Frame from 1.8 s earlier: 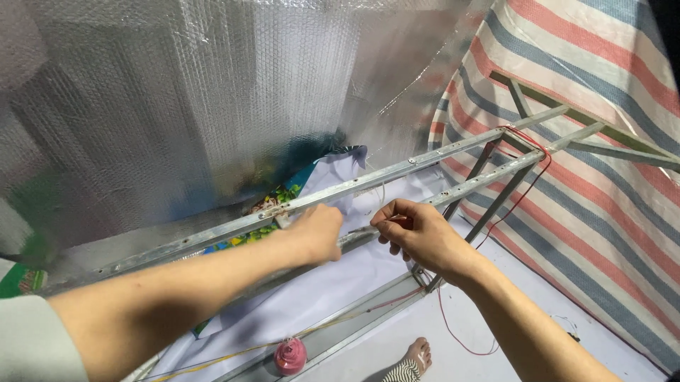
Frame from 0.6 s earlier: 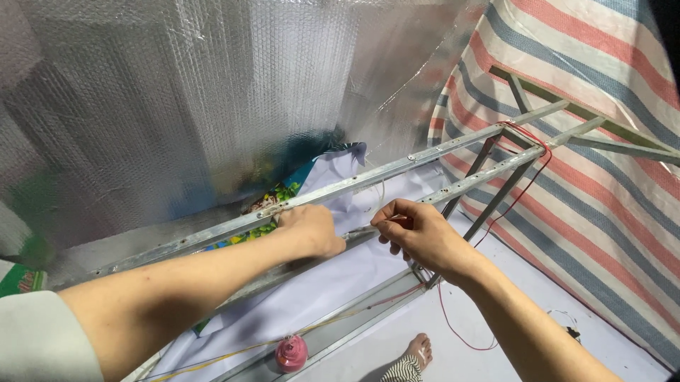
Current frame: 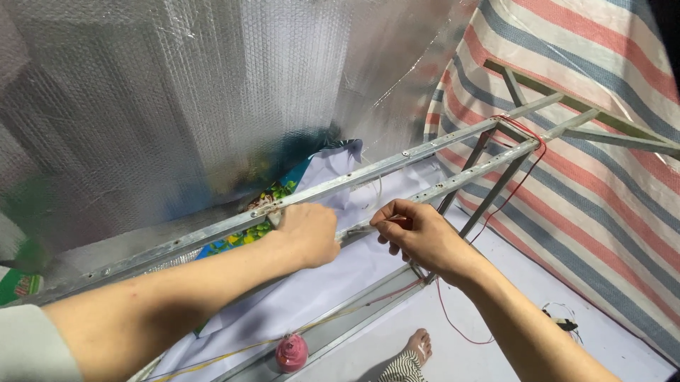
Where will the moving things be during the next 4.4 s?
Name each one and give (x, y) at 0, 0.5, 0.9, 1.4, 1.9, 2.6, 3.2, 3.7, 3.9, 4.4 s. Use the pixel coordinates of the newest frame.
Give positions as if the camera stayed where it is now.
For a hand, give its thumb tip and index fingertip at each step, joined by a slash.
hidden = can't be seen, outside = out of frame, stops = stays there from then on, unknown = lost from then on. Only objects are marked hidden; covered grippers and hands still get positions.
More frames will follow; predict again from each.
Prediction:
left hand: (332, 239)/(321, 232) (313, 245)/(312, 240) (319, 240)/(318, 243) (336, 244)/(313, 241) (331, 241)/(313, 232) (313, 251)/(313, 241) (338, 238)/(308, 228) (330, 243)/(320, 235) (319, 248)/(323, 242) (317, 247)/(318, 245)

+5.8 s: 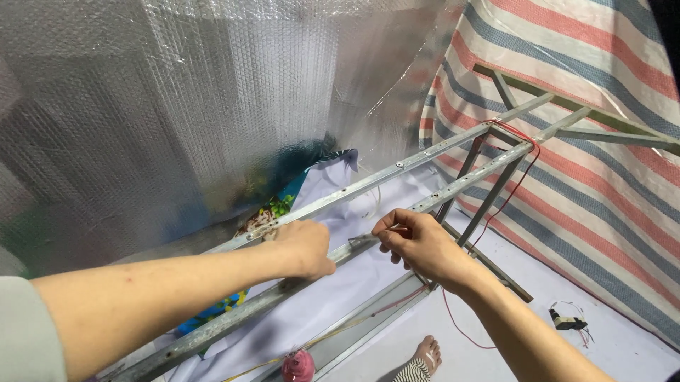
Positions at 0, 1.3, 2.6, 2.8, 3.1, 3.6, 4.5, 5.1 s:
small clear screwdriver with red cap: (380, 232) (375, 234) (356, 244) (355, 245) (347, 243) (349, 243) (351, 248) (346, 254)
left hand: (332, 263)/(313, 254) (319, 268)/(318, 264) (317, 274)/(316, 264) (318, 274)/(315, 266) (320, 275)/(314, 267) (320, 278)/(318, 263) (310, 272)/(311, 271) (310, 271)/(317, 261)
right hand: (381, 238)/(375, 238) (376, 239)/(372, 239) (349, 247)/(350, 248) (350, 244)/(352, 248) (345, 245)/(346, 247) (346, 245)/(347, 246) (350, 250)/(349, 253) (345, 256)/(345, 267)

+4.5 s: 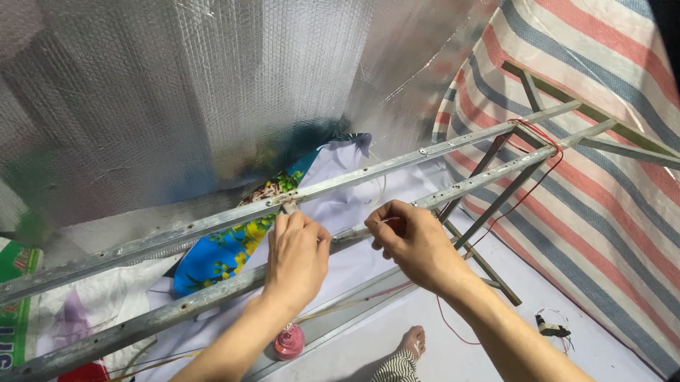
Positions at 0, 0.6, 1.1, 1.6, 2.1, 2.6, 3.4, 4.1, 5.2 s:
small clear screwdriver with red cap: (372, 226) (368, 231) (379, 240) (379, 241) (387, 240) (385, 240) (375, 229) (342, 212) (342, 210)
left hand: (323, 246)/(324, 246) (324, 245)/(332, 236) (323, 235)/(326, 239) (320, 240)/(322, 244) (333, 240)/(331, 240) (334, 240)/(323, 240) (331, 251)/(330, 238) (344, 221)/(352, 207) (351, 220)/(351, 212)
right hand: (371, 228)/(369, 231) (368, 232)/(365, 243) (392, 233)/(386, 237) (394, 234)/(387, 238) (401, 235)/(394, 238) (396, 234)/(389, 238) (370, 226)/(372, 230) (343, 212)/(349, 203) (340, 197)/(345, 196)

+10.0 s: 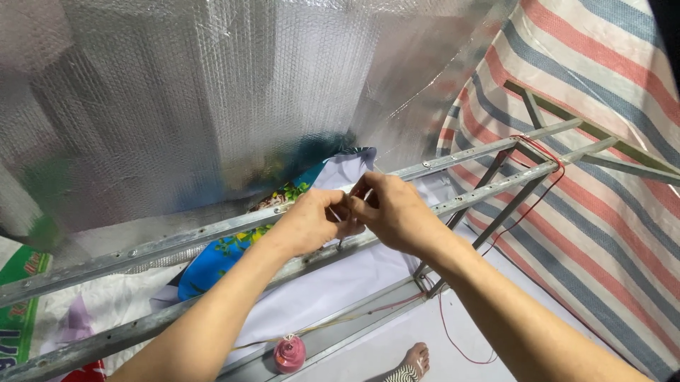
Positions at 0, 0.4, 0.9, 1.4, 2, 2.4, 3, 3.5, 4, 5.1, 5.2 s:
small clear screwdriver with red cap: (350, 219) (351, 219) (351, 218) (352, 219) (384, 218) (389, 222) (386, 228) (398, 229) (401, 229) (392, 230) (392, 229)
left hand: (358, 231)/(357, 219) (359, 228)/(359, 216) (364, 230)/(361, 217) (360, 242)/(353, 218) (337, 244)/(338, 243) (348, 244)/(330, 239) (341, 242)/(340, 241) (334, 248)/(334, 243) (351, 241)/(334, 237) (340, 252)/(336, 243) (350, 250)/(335, 240)
right hand: (345, 201)/(350, 201) (347, 200)/(352, 202) (349, 203)/(353, 202) (354, 208)/(352, 210) (403, 200)/(392, 206) (404, 211)/(395, 215) (399, 215)/(392, 220) (414, 220)/(404, 224) (417, 221)/(408, 225) (403, 222)/(397, 228) (403, 222)/(396, 228)

